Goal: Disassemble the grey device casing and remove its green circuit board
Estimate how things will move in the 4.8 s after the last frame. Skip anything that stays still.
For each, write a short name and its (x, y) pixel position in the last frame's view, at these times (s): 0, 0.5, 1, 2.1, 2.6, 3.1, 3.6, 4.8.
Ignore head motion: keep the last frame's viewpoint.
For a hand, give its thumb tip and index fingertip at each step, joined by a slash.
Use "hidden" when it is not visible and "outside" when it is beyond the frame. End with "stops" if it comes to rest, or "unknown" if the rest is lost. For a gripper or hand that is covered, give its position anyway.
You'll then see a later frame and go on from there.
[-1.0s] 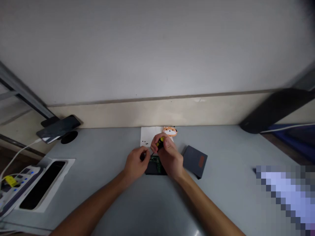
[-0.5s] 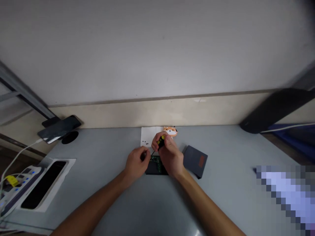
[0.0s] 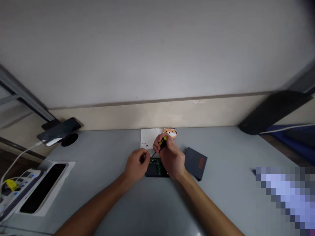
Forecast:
black and yellow screwdriver: (162, 144) (163, 142) (174, 139) (200, 133) (203, 136) (198, 152) (191, 153) (187, 152)
grey casing cover with red label: (195, 163) (195, 163) (195, 163) (195, 163) (195, 163) (190, 162) (181, 161) (176, 157)
grey casing base tray: (154, 170) (155, 169) (156, 169) (156, 169) (156, 169) (157, 166) (155, 160) (153, 160)
green circuit board: (158, 167) (158, 167) (158, 167) (158, 167) (158, 167) (162, 163) (160, 158) (171, 188)
left hand: (149, 153)/(150, 157) (149, 153)/(150, 158) (151, 155)/(154, 154) (161, 141)/(161, 141) (167, 158)/(168, 147) (163, 174)/(167, 157) (160, 169)/(164, 147) (144, 157)/(146, 160)
right hand: (168, 135)/(161, 142) (169, 134)/(163, 140) (183, 130)/(176, 136) (215, 123)/(204, 129) (216, 125)/(201, 130) (200, 164)/(189, 146) (186, 160)/(182, 148) (179, 156)/(182, 152)

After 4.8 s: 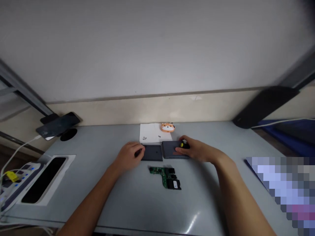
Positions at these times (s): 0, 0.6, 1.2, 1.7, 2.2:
small dark hand tool: (138, 153) (145, 164) (162, 174) (136, 148) (134, 153)
left hand: (143, 150)/(145, 153) (152, 158)/(153, 161) (170, 174)/(174, 170) (141, 143)/(144, 142) (137, 148)/(142, 147)

